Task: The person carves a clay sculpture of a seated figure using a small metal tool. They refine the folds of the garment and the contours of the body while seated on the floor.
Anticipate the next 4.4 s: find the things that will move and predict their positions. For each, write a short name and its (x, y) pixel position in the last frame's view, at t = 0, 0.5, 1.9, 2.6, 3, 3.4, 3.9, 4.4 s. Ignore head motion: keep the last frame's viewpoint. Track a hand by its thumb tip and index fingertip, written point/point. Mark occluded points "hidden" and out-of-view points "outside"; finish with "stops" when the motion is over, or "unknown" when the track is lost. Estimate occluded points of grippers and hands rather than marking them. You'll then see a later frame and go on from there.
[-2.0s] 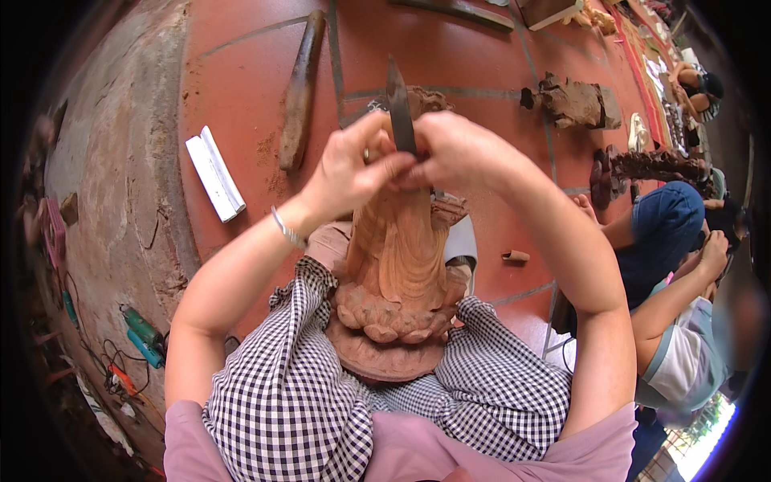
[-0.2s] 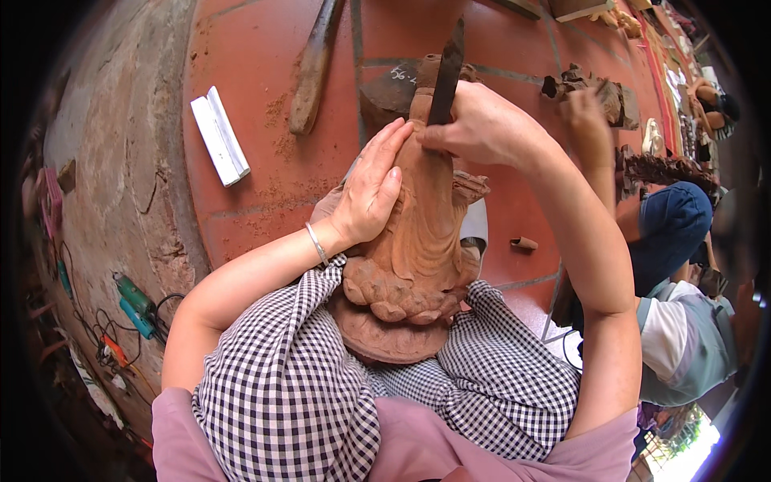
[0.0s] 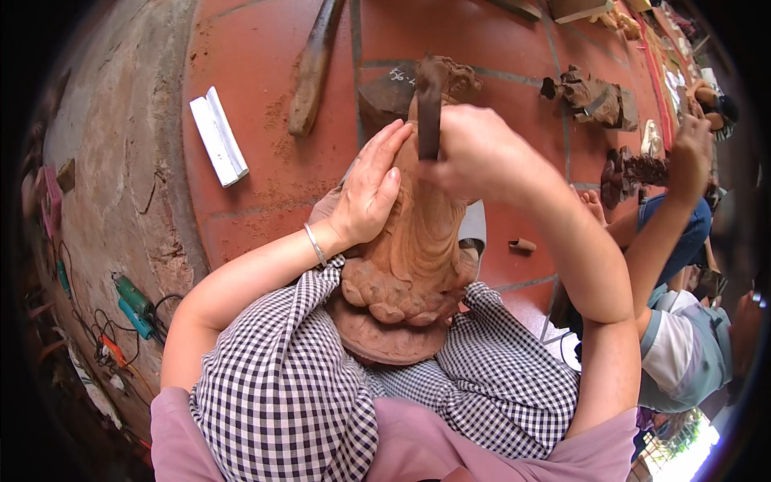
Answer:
flat metal carving blade: (429, 111) (461, 79) (494, 118) (507, 114) (510, 147) (499, 180) (506, 131) (500, 158)
left hand: (394, 173)/(403, 128) (394, 172)/(403, 129) (361, 175)/(356, 181) stops
right hand: (429, 163)/(429, 141) (427, 132)/(433, 121) (436, 159)/(438, 151) (445, 147)/(453, 152) (443, 179)/(449, 169) (445, 214)/(449, 202) (448, 164)/(446, 154) (437, 197)/(442, 181)

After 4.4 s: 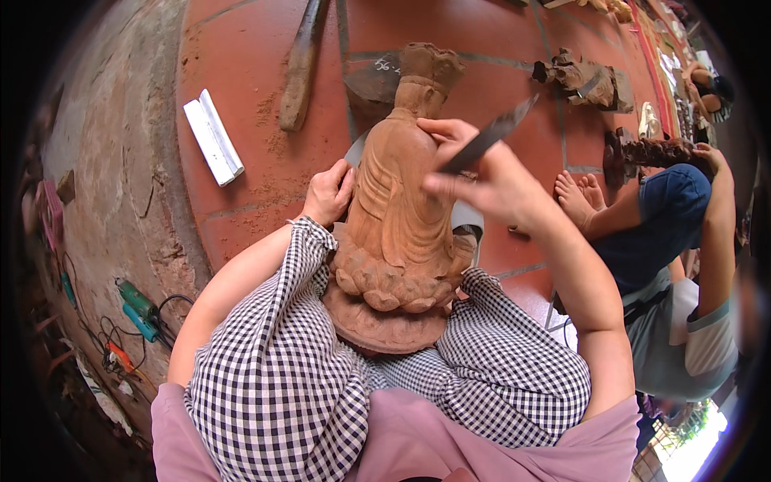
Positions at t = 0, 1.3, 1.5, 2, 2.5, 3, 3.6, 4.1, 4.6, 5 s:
flat metal carving blade: (488, 137) (465, 74) (453, 89) (498, 89) (495, 170) (483, 107) (412, 133) (419, 84) (455, 69) (474, 87)
right hand: (427, 181)/(431, 165) (417, 126)/(433, 125) (415, 145)/(425, 132) (441, 103)/(446, 115) (431, 198)/(441, 183) (427, 149)/(431, 144) (407, 161)/(411, 150) (409, 134)/(416, 125) (427, 117)/(433, 117) (423, 138)/(432, 129)

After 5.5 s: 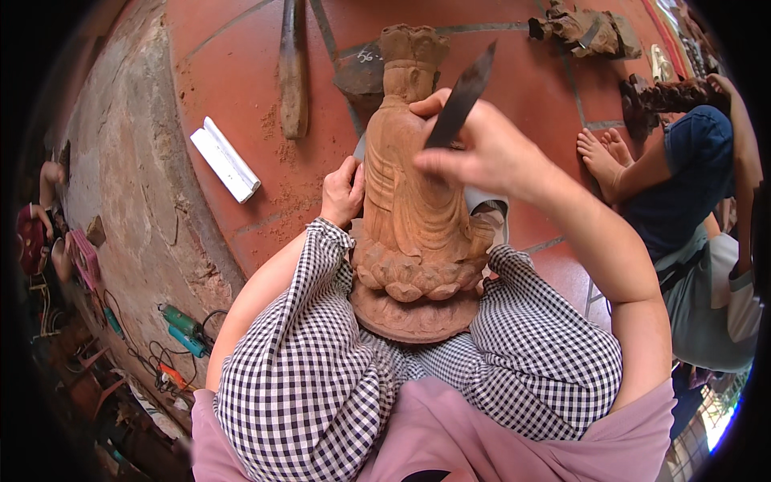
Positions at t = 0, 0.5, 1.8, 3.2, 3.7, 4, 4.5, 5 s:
flat metal carving blade: (460, 101) (487, 84) (463, 127) (496, 158) (481, 80) (469, 120) (481, 103) (483, 129)
left hand: (362, 165)/(360, 171) (363, 163)/(361, 166) (369, 163)/(366, 165) (399, 119)/(403, 90) (397, 118)/(406, 88) (400, 120)/(403, 91) stops
right hand: (414, 155)/(418, 125) (431, 128)/(425, 118) (431, 173)/(438, 150) (440, 198)/(451, 180) (430, 133)/(432, 126) (425, 162)/(432, 142) (423, 147)/(419, 125) (434, 171)/(438, 151)

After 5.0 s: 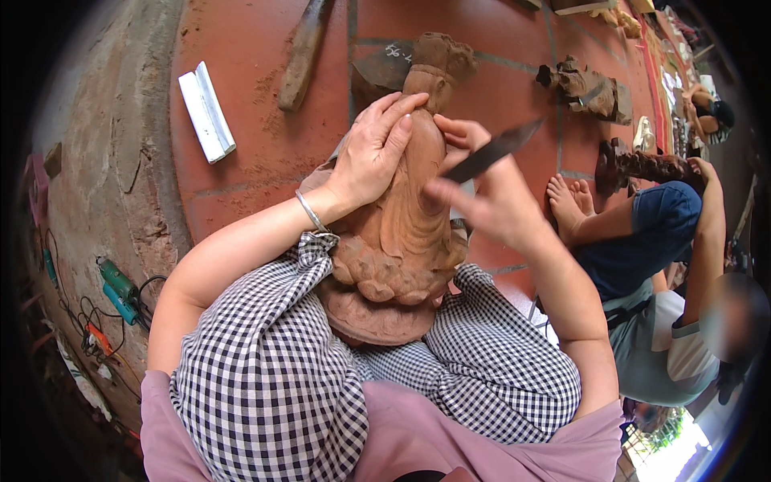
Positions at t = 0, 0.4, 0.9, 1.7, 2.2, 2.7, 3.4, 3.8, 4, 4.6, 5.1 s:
flat metal carving blade: (489, 153) (507, 138) (517, 150) (479, 174) (473, 135) (485, 149) (481, 155) (466, 151) (484, 140) (482, 132) (478, 154)
left hand: (410, 122)/(418, 98) (407, 120)/(418, 98) (405, 118)/(417, 98) (416, 230)/(395, 106) unknown
right hand: (433, 179)/(440, 161) (441, 175)/(441, 162) (455, 182)/(452, 172) (448, 199)/(453, 188) (441, 180)/(444, 163) (446, 193)/(445, 182) (441, 198)/(443, 181) (440, 189)/(445, 171) (444, 190)/(450, 169) (441, 175)/(447, 162) (436, 200)/(430, 172)

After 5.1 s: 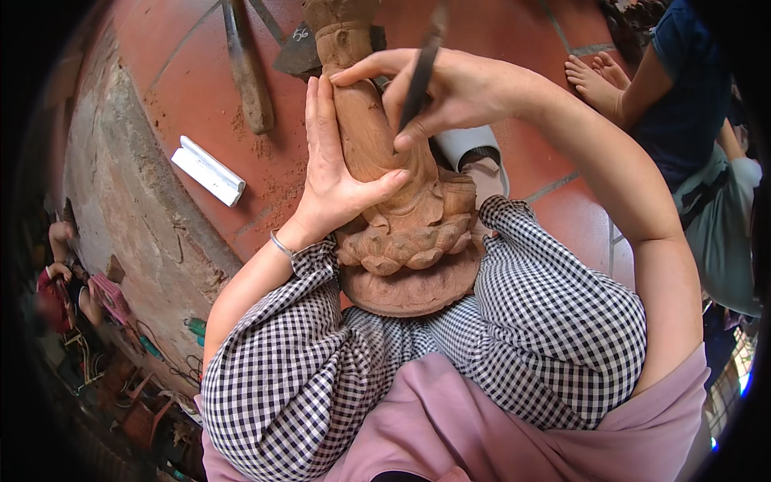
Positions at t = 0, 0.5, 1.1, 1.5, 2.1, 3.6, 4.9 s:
flat metal carving blade: (422, 75) (407, 47) (437, 46) (422, 40) (443, 22) (422, 20) (426, 17)
brown seated figure sculpture on lotus base: (390, 171) (391, 169) (392, 166) (384, 173) (397, 162) (403, 142) hidden
right hand: (400, 148)/(383, 121) (377, 110)/(359, 85) (384, 109)/(399, 108) (375, 101)/(378, 86) (395, 84)/(401, 72) (387, 66)/(407, 62) (374, 72)/(386, 64)

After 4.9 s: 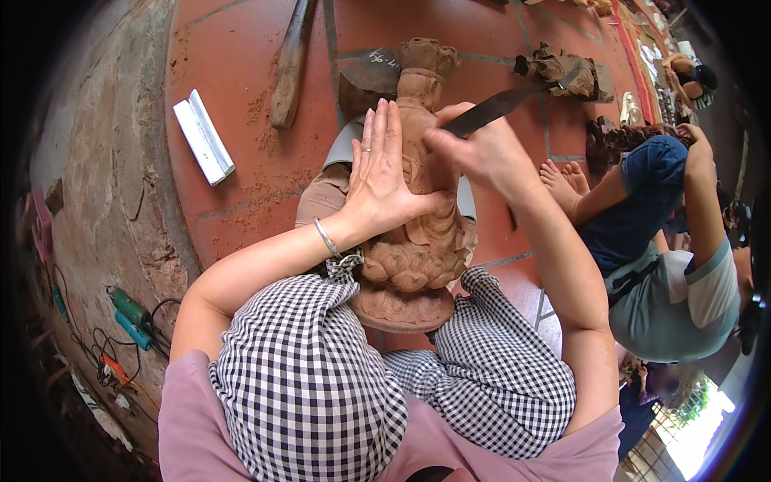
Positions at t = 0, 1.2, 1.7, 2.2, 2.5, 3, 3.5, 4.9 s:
flat metal carving blade: (492, 110) (415, 233) (423, 214) (432, 194) (491, 122) (449, 117) (442, 104) (422, 99)
right hand: (433, 132)/(439, 128) (423, 191)/(415, 172) (422, 184)/(416, 161) (434, 180)/(432, 162) (436, 141)/(439, 129) (424, 159)/(422, 145) (422, 145)/(415, 131) (414, 145)/(408, 133)

